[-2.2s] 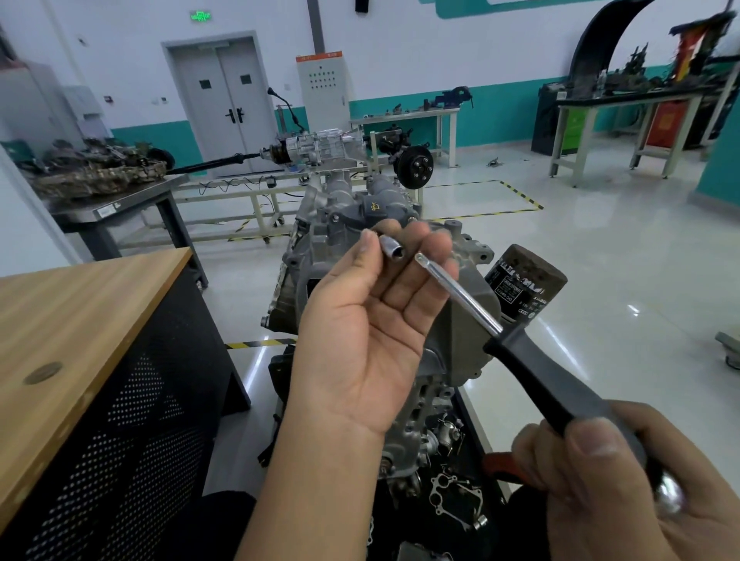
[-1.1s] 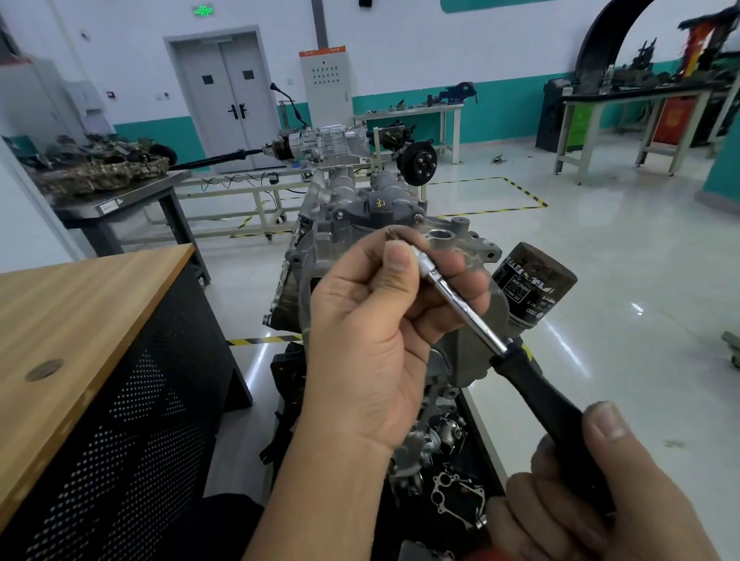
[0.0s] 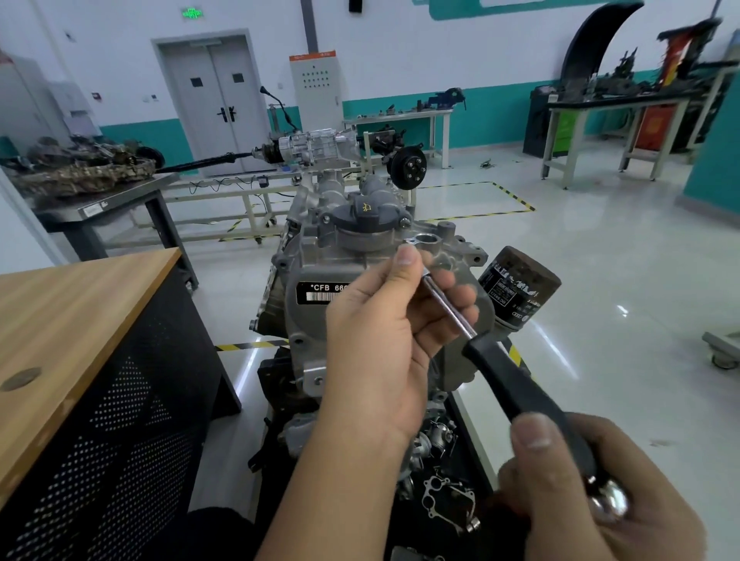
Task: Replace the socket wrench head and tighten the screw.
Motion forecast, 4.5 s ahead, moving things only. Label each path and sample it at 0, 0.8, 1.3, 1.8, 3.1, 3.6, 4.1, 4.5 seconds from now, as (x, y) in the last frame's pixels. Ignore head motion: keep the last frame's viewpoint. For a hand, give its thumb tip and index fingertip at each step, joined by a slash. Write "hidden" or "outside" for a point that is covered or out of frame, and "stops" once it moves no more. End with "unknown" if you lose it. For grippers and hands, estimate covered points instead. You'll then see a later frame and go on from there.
socket wrench with black extension grip and red handle: hidden hidden hidden hidden (445, 313) (432, 315) (447, 294) (454, 304)

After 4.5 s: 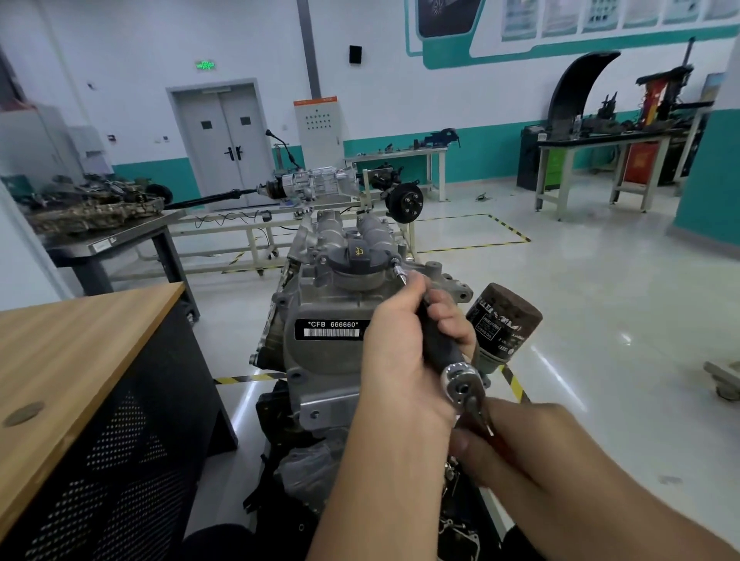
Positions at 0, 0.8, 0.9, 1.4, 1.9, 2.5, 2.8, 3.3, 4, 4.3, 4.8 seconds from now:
socket wrench with black extension grip and red handle: (437, 341) (446, 330) (444, 330) (428, 324) (432, 323) (424, 333) (422, 343) (435, 338) (434, 323) (428, 336) (416, 340)
small silver socket bit: (398, 270) (400, 267) (398, 269) (376, 276) (369, 279) (365, 284) (379, 286) (383, 279) (372, 279) stops
left hand: (431, 271)/(440, 285) (398, 257)/(399, 264) (403, 260)/(400, 265) (408, 259)/(400, 252) (406, 253)/(399, 250) stops
right hand: (445, 427)/(478, 453) (437, 338)/(442, 327) (440, 333)/(443, 334) (410, 342)/(420, 324) (416, 347)/(425, 314) (409, 326)/(400, 308) (402, 348)/(400, 326) (426, 350)/(419, 316) (420, 319)/(419, 298) (411, 339)/(422, 326) (409, 350)/(406, 333)

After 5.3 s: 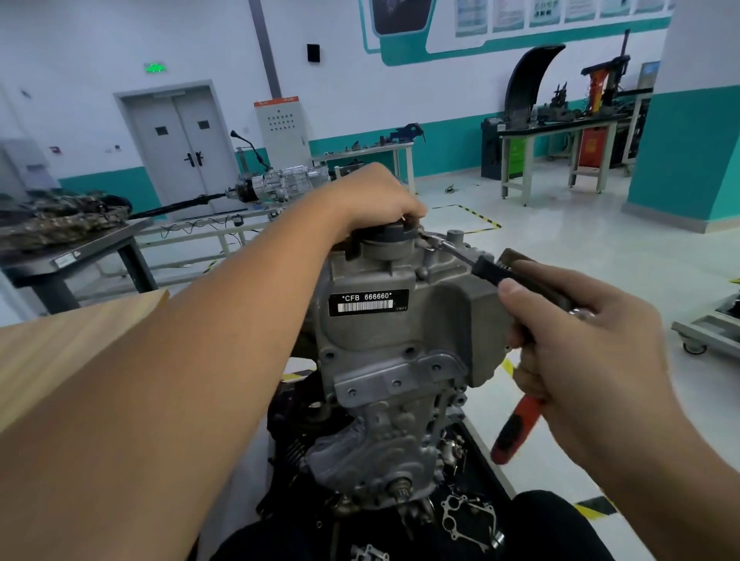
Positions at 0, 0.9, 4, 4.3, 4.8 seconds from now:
socket wrench with black extension grip and red handle: (518, 283) outside hidden hidden hidden
small silver socket bit: (430, 238) outside hidden hidden hidden
left hand: (420, 210)/(404, 224) outside unknown
right hand: (509, 281)/(514, 260) outside unknown

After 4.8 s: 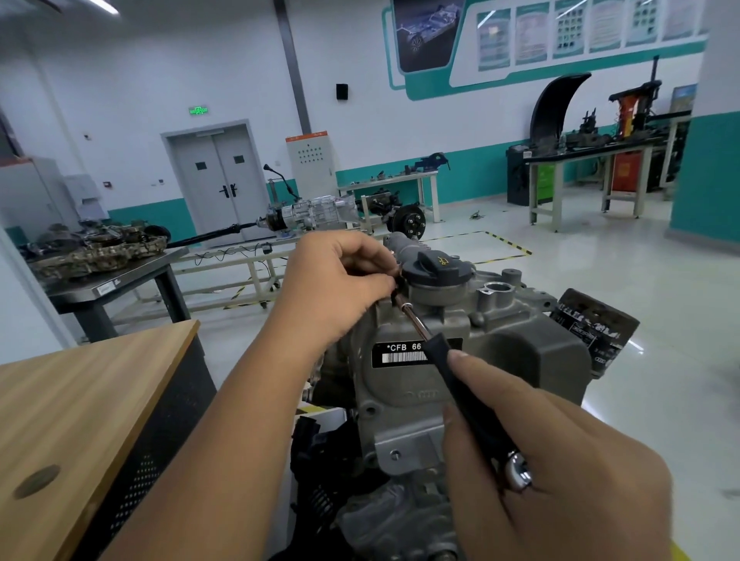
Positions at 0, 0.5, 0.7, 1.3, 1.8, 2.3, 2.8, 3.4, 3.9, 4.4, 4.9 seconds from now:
socket wrench with black extension grip and red handle: hidden hidden (454, 372) (460, 358) (440, 350) (426, 327) (455, 331) (467, 358) (485, 386) (490, 390) (574, 419)
small silver socket bit: hidden hidden (399, 291) (404, 288) (398, 289) (397, 289) (403, 296) (399, 296) (404, 306) (410, 311) (498, 258)
small metal screw: hidden hidden (393, 276) hidden hidden hidden hidden hidden (395, 275) (400, 282) (373, 272)

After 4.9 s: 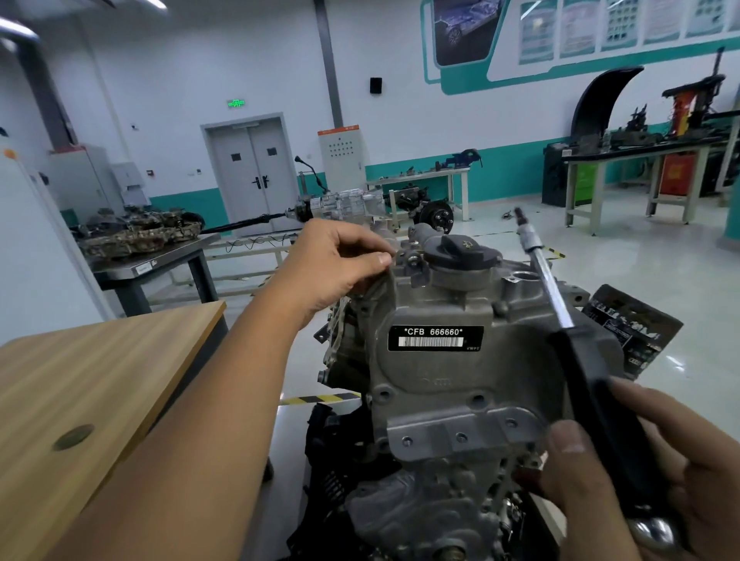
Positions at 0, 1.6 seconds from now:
socket wrench with black extension grip and red handle: (601, 407) (397, 230)
small silver socket bit: (527, 234) (360, 262)
left hand: (384, 260)/(394, 248) (428, 456)/(371, 396)
right hand: (555, 440)/(605, 393) (396, 275)/(381, 262)

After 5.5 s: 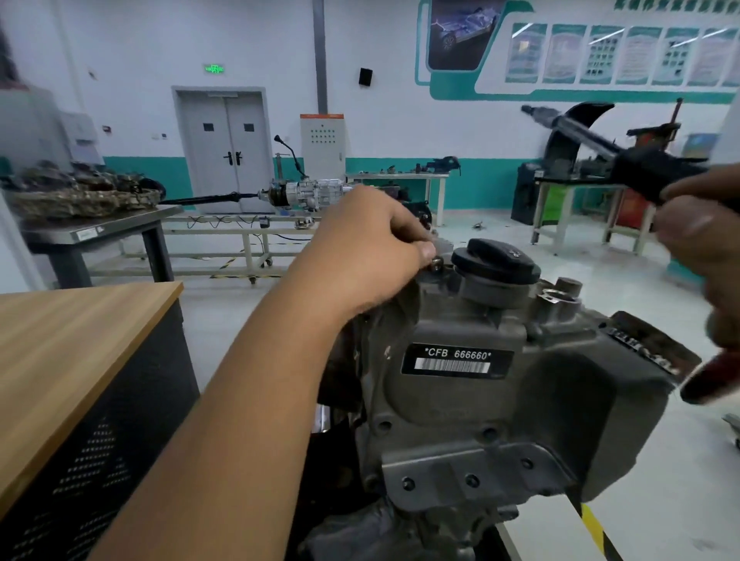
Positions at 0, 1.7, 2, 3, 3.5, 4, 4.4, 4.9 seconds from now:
socket wrench with black extension grip and red handle: hidden hidden hidden hidden hidden (654, 293) (696, 338) (633, 441)
small silver socket bit: hidden hidden hidden hidden hidden (546, 247) (608, 255) hidden

